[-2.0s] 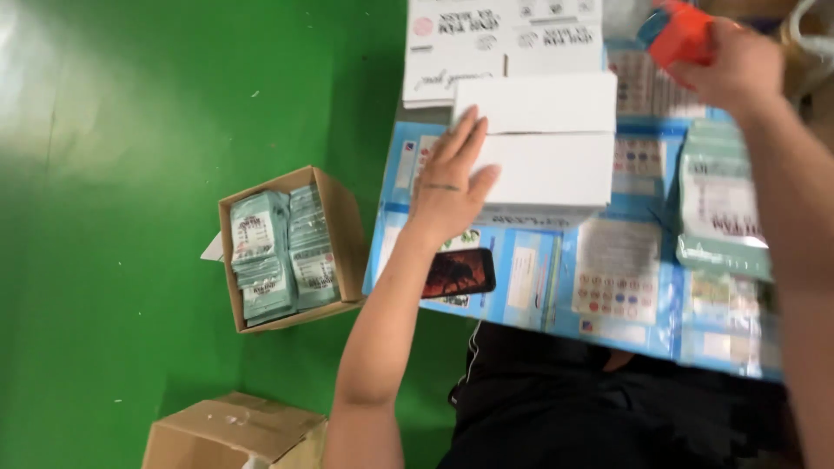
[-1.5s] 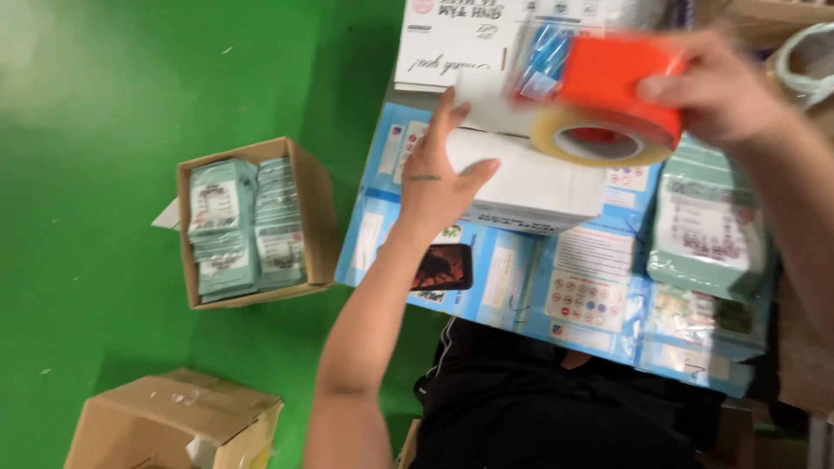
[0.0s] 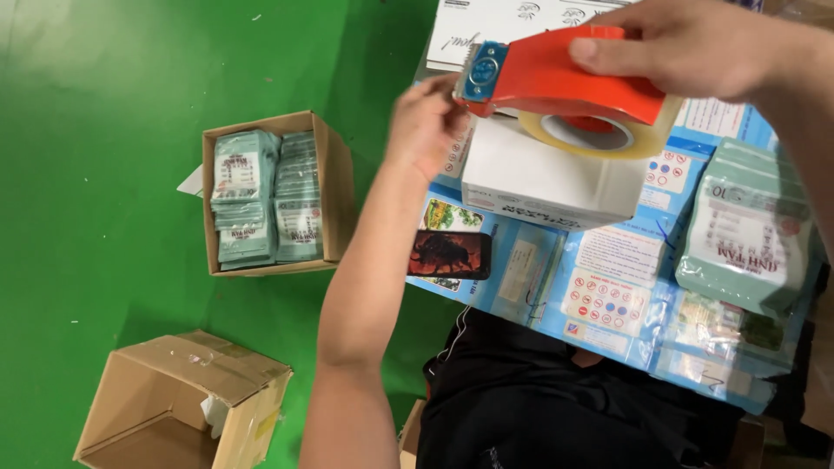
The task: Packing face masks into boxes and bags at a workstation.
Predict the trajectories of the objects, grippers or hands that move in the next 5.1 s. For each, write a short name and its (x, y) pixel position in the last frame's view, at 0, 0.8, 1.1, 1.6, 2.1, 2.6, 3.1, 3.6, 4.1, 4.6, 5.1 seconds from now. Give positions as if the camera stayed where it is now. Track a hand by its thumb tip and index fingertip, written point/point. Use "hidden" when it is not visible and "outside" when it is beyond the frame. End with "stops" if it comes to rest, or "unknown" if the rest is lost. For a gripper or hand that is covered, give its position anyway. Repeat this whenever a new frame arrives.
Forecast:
red tape dispenser: (580, 89) (618, 104) (708, 125) (708, 204) (739, 79) (735, 84) (738, 92) (741, 86) (730, 85) (736, 87) (759, 40)
white cardboard mask box: (554, 167) (563, 159) (560, 134) (549, 125) (167, 166) hidden hidden hidden hidden hidden hidden
white cardboard mask box: (502, 23) (502, 23) (502, 23) (502, 23) (502, 23) (502, 23) (532, 23) outside (503, 53) (497, 4) (527, 140)
left hand: (454, 82)/(462, 77) (486, 83)/(436, 26) (515, 169)/(489, 40) (512, 83)/(458, 99) (276, 190)/(283, 167) (466, 94)/(471, 37) (539, 108)/(547, 60) outside (505, 176)/(523, 114) outside (719, 164)/(758, 118)
right hand: (575, 54)/(593, 46) (602, 76)/(626, 70) (675, 69)/(693, 69) (714, 158)/(693, 175) (688, 121)/(728, 64) (670, 114)/(747, 64) (673, 122)/(745, 72) (673, 115)/(748, 69) (674, 110)/(746, 60) (676, 114)/(747, 64) (779, 59)/outside

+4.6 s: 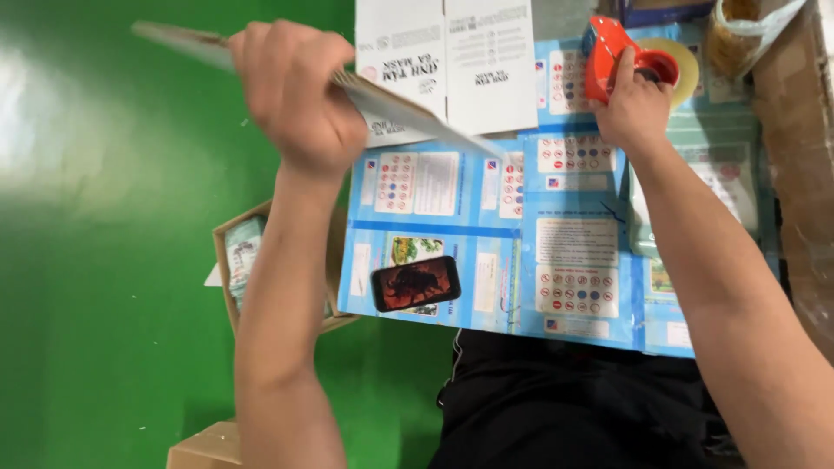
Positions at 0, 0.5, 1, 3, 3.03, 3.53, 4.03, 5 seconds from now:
red tape dispenser: (636, 65) (567, 49) (503, 69) (660, 12) (651, 11) (594, 9) (540, 6) hidden
white cardboard mask box: (358, 86) (416, 183) (509, 179) (524, 111) (517, 112) (526, 114) (538, 155) (547, 177)
left hand: (356, 65)/(362, 63) (541, 167)/(537, 129) (529, 195)/(489, 141) (516, 85)/(497, 18) (514, 101)/(500, 25) (546, 175)/(574, 94) (526, 192)/(553, 134) (464, 150)/(469, 115)
right hand: (593, 103)/(637, 42) (579, 62)/(569, 4) (522, 156)/(499, 61) (587, 43)/outside (588, 42)/outside unknown

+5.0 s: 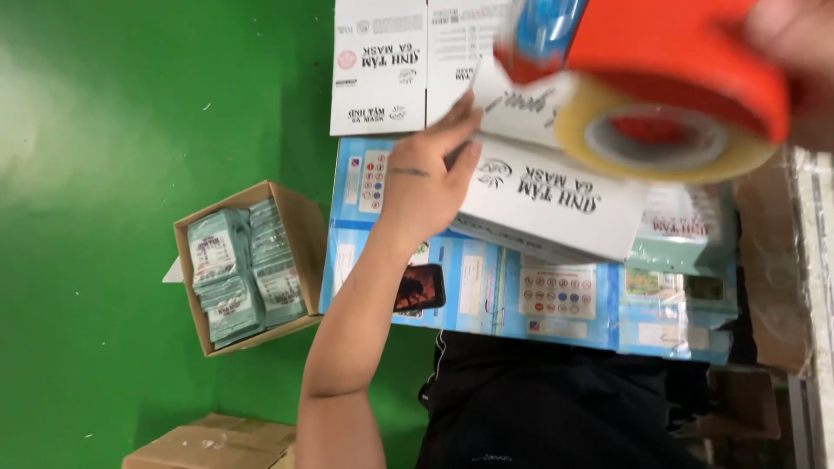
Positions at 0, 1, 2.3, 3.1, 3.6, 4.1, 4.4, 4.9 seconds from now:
red tape dispenser: hidden (639, 101) (615, 105) (611, 125) (662, 159) (750, 283) (677, 309) (594, 94)
white cardboard mask box: (554, 176) (546, 197) (546, 197) (554, 189) (558, 203) (586, 183) (526, 146) (380, 141)
left hand: (475, 145)/(480, 111) (488, 55)/(511, 92) (480, 66)/(480, 28) (472, 140)/(454, 121) (511, 218)/(522, 66) (536, 184)/(526, 69) (488, 116)/(474, 107) (301, 239)/(295, 217)

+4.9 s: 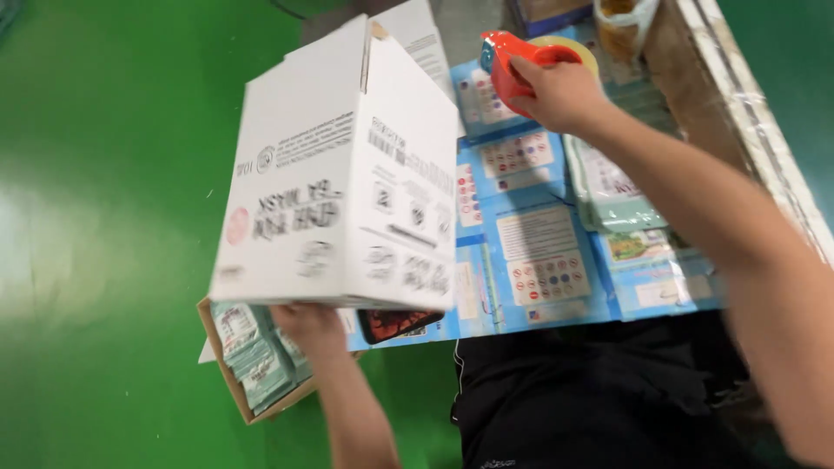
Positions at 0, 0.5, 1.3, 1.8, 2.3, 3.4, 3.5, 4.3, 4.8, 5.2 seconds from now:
white cardboard mask box: (339, 176) (383, 155) (348, 182) (361, 166) stops
stack of white face masks: hidden hidden hidden hidden hidden outside outside (580, 266) (640, 331) (598, 368)
green zip pouch: (612, 180) (612, 180) (612, 180) (612, 180) (612, 180) (612, 180) (612, 180) (612, 180) (612, 180) (641, 142)
left hand: (292, 285)/(285, 265) (381, 271)/(337, 248) (355, 297)/(287, 286) (392, 334)/(380, 337) (496, 275)/(498, 278) outside (777, 131)/(808, 102) (557, 296)/(551, 225) (620, 251)/(647, 218) (625, 207)/(629, 199)
right hand: (517, 104)/(518, 61) (472, 196)/(451, 155) (659, 310)/(669, 285) (741, 388)/(743, 368) (772, 414)/(767, 391) (760, 411)/(754, 388) (768, 406)/(760, 382) (601, 292)/(611, 241) (640, 336)/(641, 315) (613, 384)/(605, 362)

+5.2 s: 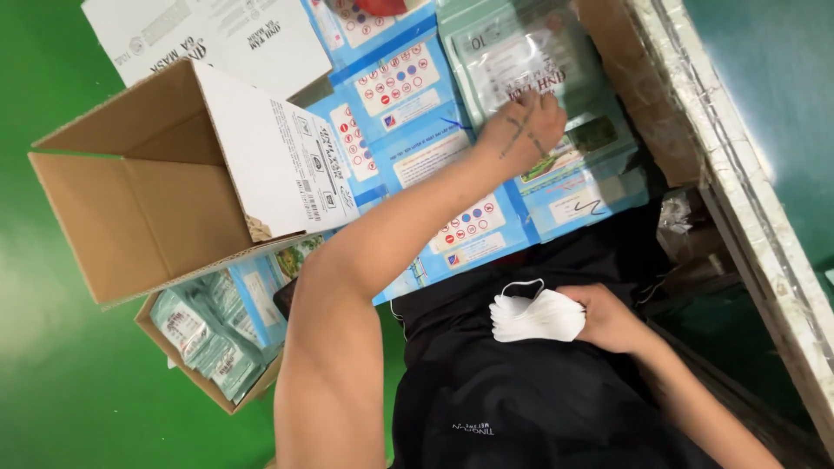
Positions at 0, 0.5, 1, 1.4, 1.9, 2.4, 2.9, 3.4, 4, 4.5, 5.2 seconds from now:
stack of white face masks: (537, 315) (619, 222) (556, 248) (539, 257) (467, 255) (483, 330) (476, 326) (454, 325) (420, 186) (370, 152) (387, 105)
green zip pouch: (521, 68) (520, 90) (447, 212) (413, 213) (467, 251) (493, 313) (485, 311) (461, 312) (415, 177) (373, 139) (385, 94)
left hand: (538, 135)/(542, 124) (509, 169)/(512, 138) (475, 244)/(484, 217) (488, 248)/(470, 196) (527, 276)/(527, 208) (523, 288)/(502, 248) (494, 279)/(483, 278) (466, 290)/(449, 286) (405, 144)/(392, 134) (358, 276)/(348, 276) (438, 220)/(428, 200)
right hand: (552, 329)/(543, 308) (599, 245)/(601, 229) (547, 249)/(553, 220) (551, 245)/(568, 224) (523, 262)/(518, 233) (552, 285)/(551, 287) (531, 301)/(531, 282) (505, 307)/(512, 300) (558, 233)/(560, 196) (397, 223)/(383, 177) (566, 300)/(566, 289)

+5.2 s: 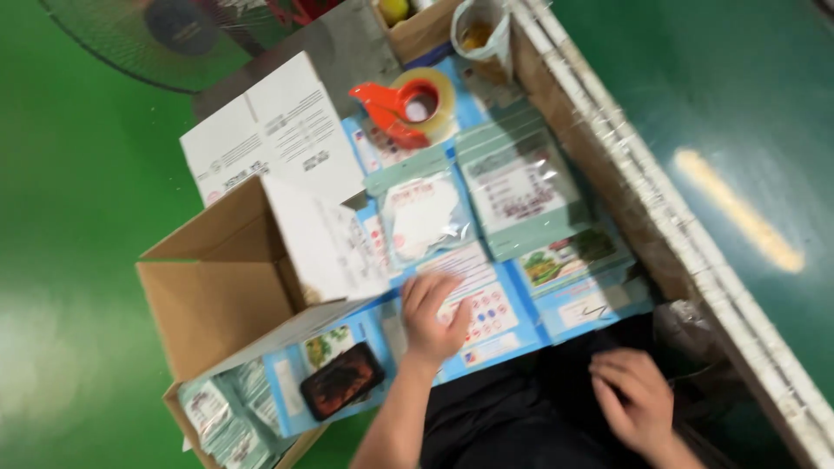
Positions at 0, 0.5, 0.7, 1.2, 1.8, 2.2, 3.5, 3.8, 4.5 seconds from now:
stack of white face masks: hidden hidden outside (579, 269) (533, 267) (516, 384) (618, 353) (610, 308) (564, 311)
green zip pouch: (521, 189) (521, 189) (521, 189) (521, 189) (521, 189) (525, 157) (550, 236) (552, 230) (575, 269)
right hand: (591, 373)/(590, 362) (577, 361)/(579, 350) (572, 348)/(575, 339) (639, 276)/(606, 255) (527, 283)/(530, 238) (527, 384)/(531, 359) (588, 343)/(598, 319) (615, 317)/(618, 296) (577, 333)/(573, 312)

